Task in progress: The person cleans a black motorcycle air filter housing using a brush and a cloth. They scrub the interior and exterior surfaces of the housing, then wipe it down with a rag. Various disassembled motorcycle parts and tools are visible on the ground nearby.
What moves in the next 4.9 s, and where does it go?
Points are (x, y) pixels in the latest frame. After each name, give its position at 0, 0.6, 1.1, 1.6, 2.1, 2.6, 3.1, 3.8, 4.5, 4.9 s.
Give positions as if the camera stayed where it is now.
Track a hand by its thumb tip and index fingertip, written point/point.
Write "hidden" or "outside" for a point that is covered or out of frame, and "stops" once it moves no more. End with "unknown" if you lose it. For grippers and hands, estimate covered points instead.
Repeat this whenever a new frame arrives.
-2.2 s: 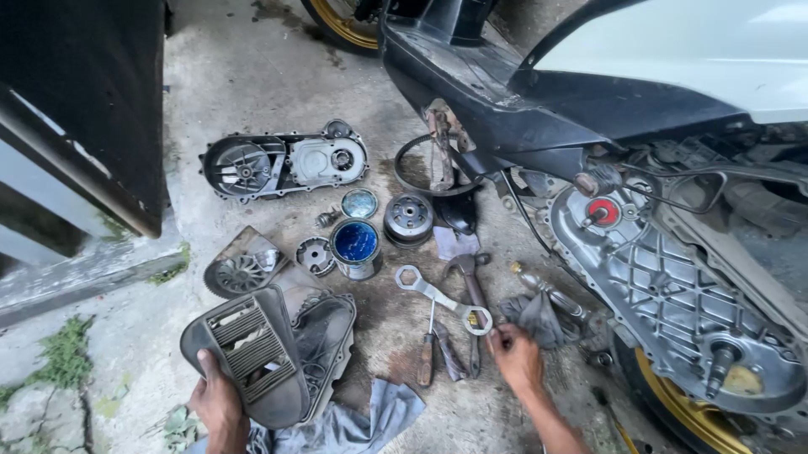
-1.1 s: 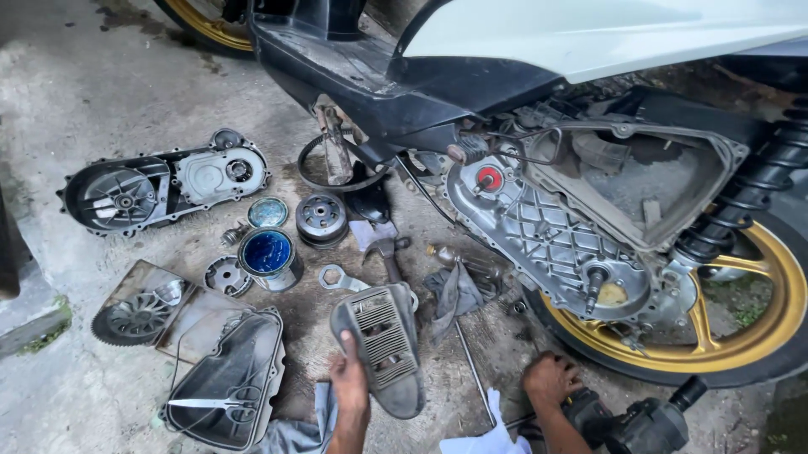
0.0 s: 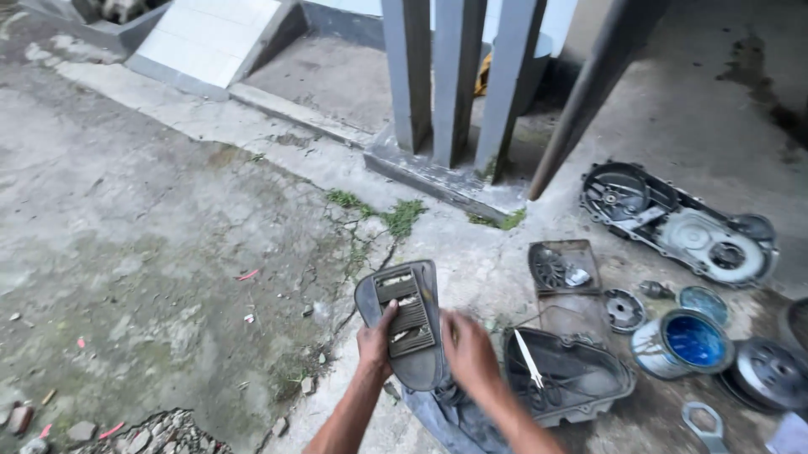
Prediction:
black pleated air filter: (405, 320) (379, 361) (360, 351) (376, 370) (387, 368) (379, 363) (390, 370) (375, 345) (352, 331) (354, 333)
small yellow-handled brush: (557, 369) (385, 336) (392, 353) (397, 368) (406, 343) (397, 382) (390, 338) (380, 361) (409, 377) (388, 355)
left hand: (391, 307)/(395, 311) (369, 350)/(374, 352) (352, 345)/(354, 348) (368, 361)/(370, 364) (376, 360)/(383, 365) (371, 355)/(376, 357) (382, 359)/(386, 362) (364, 338)/(364, 340) (342, 329)/(343, 338) (338, 336)/(349, 335)
right hand: (441, 325)/(438, 318) (414, 336)/(413, 325) (404, 364)/(403, 375) (420, 367)/(420, 357) (428, 344)/(426, 332) (423, 383)/(420, 374) (424, 345)/(422, 333) (417, 364)/(415, 356) (435, 385)/(433, 375) (424, 369)/(425, 351)

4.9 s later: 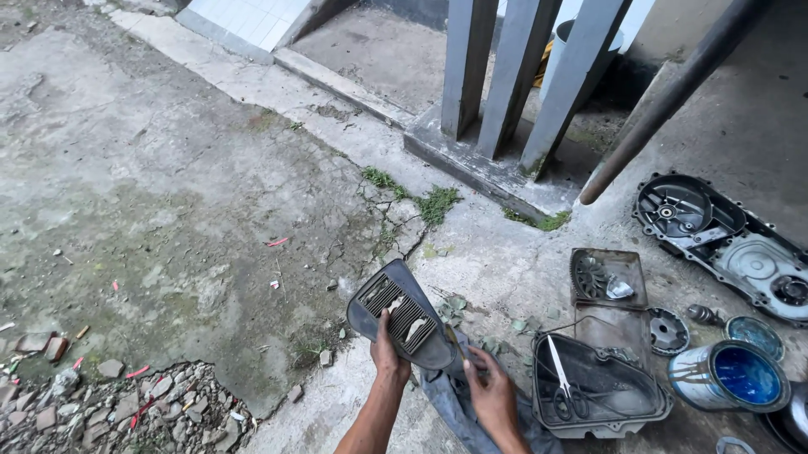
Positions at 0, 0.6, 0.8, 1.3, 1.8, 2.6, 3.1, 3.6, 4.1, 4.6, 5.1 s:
small yellow-handled brush: (460, 352) (449, 384) (461, 361) (443, 375) (447, 347) (439, 355) (451, 343) (449, 354) (458, 353) (460, 346) (443, 353)
left hand: (385, 315)/(394, 316) (395, 315)/(395, 321) (392, 317)/(392, 320) (380, 328)/(389, 329) (387, 336)/(398, 338) (386, 326)/(395, 318) (381, 325)/(388, 317) (380, 326)/(389, 321) (382, 326)/(391, 320) stops
right hand: (466, 368)/(469, 350) (450, 395)/(448, 386) (458, 373)/(458, 367) (442, 387)/(440, 379) (448, 359)/(446, 354) (446, 380)/(443, 366) (458, 365)/(455, 346) (455, 375)/(454, 357) (461, 372)/(459, 353) (464, 372)/(461, 351) (450, 383)/(448, 364)

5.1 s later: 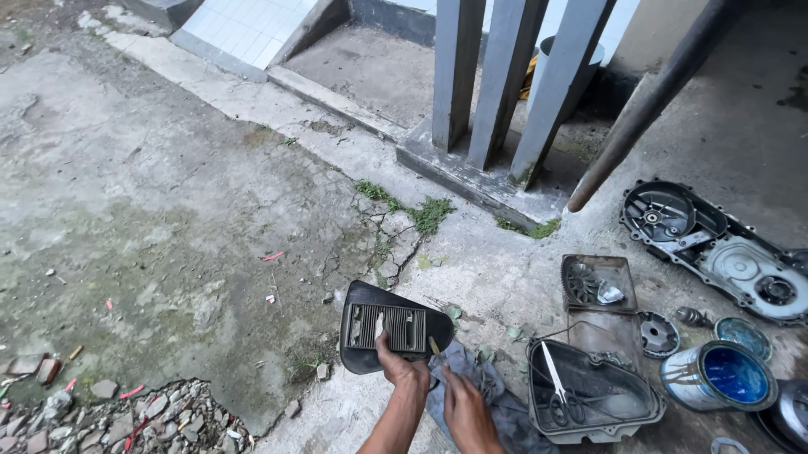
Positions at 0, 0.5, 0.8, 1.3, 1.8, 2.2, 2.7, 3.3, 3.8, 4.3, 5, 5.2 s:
black pleated air filter: (391, 329) (395, 336) (387, 330) (403, 323) (445, 340) (441, 370) (422, 382) (417, 384) (420, 382) (432, 397) (423, 387) (423, 386)
small yellow-handled brush: (441, 359) (452, 340) (454, 343) (471, 332) (491, 307) (472, 317) (462, 365) (444, 368) (455, 382) (438, 360) (456, 380) (463, 391)
left hand: (382, 334)/(392, 324) (387, 341)/(399, 332) (378, 337)/(388, 329) (385, 329)/(408, 318) (419, 317)/(389, 298) (441, 339)/(437, 339) (398, 344)/(397, 346) (389, 349)/(389, 349) (391, 345)/(389, 345) (409, 354)/(408, 352) (392, 349)/(390, 350) (390, 348)/(388, 351)
right hand: (449, 389)/(446, 370) (458, 363)/(458, 345) (462, 366)/(461, 347) (468, 342)/(466, 341) (487, 323)/(488, 306) (477, 323)/(467, 326) (469, 374)/(465, 364) (446, 372)/(447, 379) (457, 387)/(458, 399) (440, 366)/(443, 373) (456, 382)/(466, 396) (468, 397)/(475, 408)

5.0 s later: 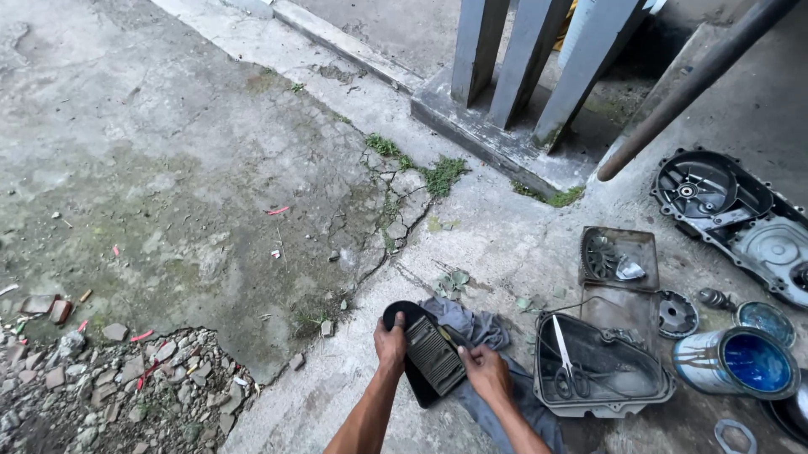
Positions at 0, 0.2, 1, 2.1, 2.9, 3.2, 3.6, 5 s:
small yellow-handled brush: (462, 349) (468, 361) (464, 354) (461, 348) (482, 358) (472, 346) (475, 348) (464, 342)
left hand: (399, 316)/(396, 316) (397, 314)/(395, 317) (396, 316)/(393, 318) (401, 312)/(395, 314) (390, 313)/(387, 316) (389, 318)/(387, 323) (381, 324)/(377, 330) (385, 322)/(384, 325)
right hand: (462, 352)/(471, 366) (473, 367)/(479, 378) (465, 360)/(467, 356) (461, 351)/(460, 350) (483, 365)/(484, 362) (471, 348)/(471, 347) (475, 352)/(475, 350) (463, 345)/(465, 345)

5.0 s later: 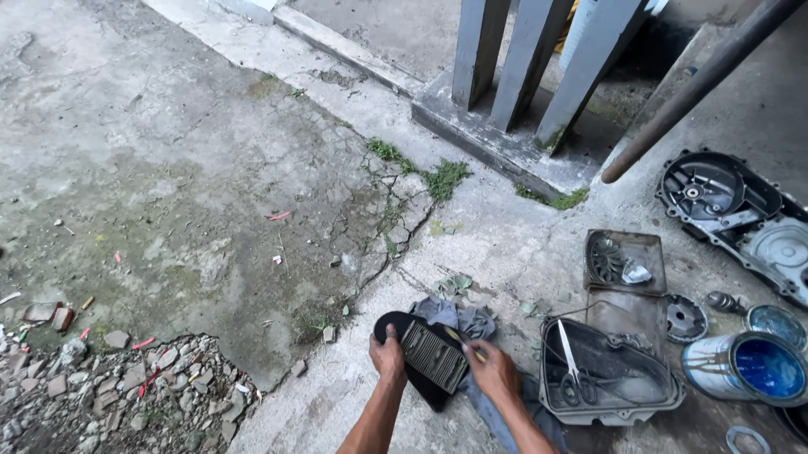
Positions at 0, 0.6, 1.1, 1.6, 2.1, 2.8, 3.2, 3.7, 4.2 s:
black pleated air filter: (425, 357) (427, 355) (412, 334) (418, 322) (421, 327) (403, 319) (403, 318) (402, 316) (408, 321)
small yellow-handled brush: (468, 347) (476, 348) (475, 327) (487, 308) (471, 309) (478, 330) (471, 333) (467, 336) (468, 324)
left hand: (389, 327)/(387, 330) (386, 326)/(386, 333) (363, 313)/(369, 313) (405, 308)/(408, 309) (416, 319)/(411, 314) (400, 310)/(395, 305) (393, 308)/(391, 305) (389, 305)/(389, 305) (395, 309)/(395, 311)
right hand: (467, 350)/(469, 350) (474, 351)/(477, 354) (475, 335)/(474, 335) (473, 319)/(468, 320) (474, 310)/(482, 310) (480, 331)/(485, 337) (469, 331)/(475, 341) (469, 345)/(479, 356) (472, 329)/(478, 337)

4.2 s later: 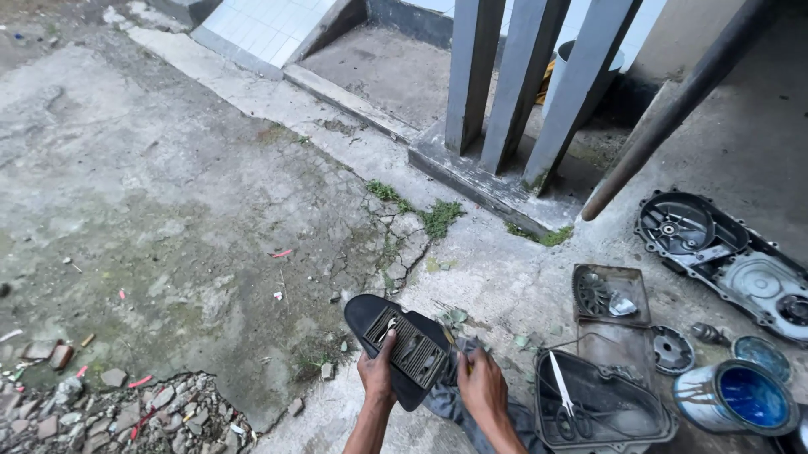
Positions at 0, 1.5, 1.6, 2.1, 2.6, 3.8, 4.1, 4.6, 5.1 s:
black pleated air filter: (401, 348) (389, 344) (385, 342) (393, 350) (382, 340) (403, 333) (391, 329) (383, 325) (402, 335)
small yellow-handled brush: (458, 353) (438, 378) (430, 394) (444, 377) (435, 403) (434, 378) (436, 370) (457, 359) (457, 349)
left hand: (389, 336)/(389, 339) (376, 339)/(376, 341) (367, 339)/(373, 344) (375, 346)/(384, 351) (366, 338)/(371, 343) (389, 333)/(395, 331) (379, 330)/(383, 325) (364, 328)/(373, 324) (397, 335)/(392, 331)
right hand: (462, 357)/(468, 366) (434, 363)/(433, 371) (427, 381)/(426, 397) (441, 354)/(440, 376) (433, 386)/(433, 412) (428, 376)/(437, 376) (437, 370)/(449, 372) (456, 368)/(459, 366) (455, 354)/(454, 354)

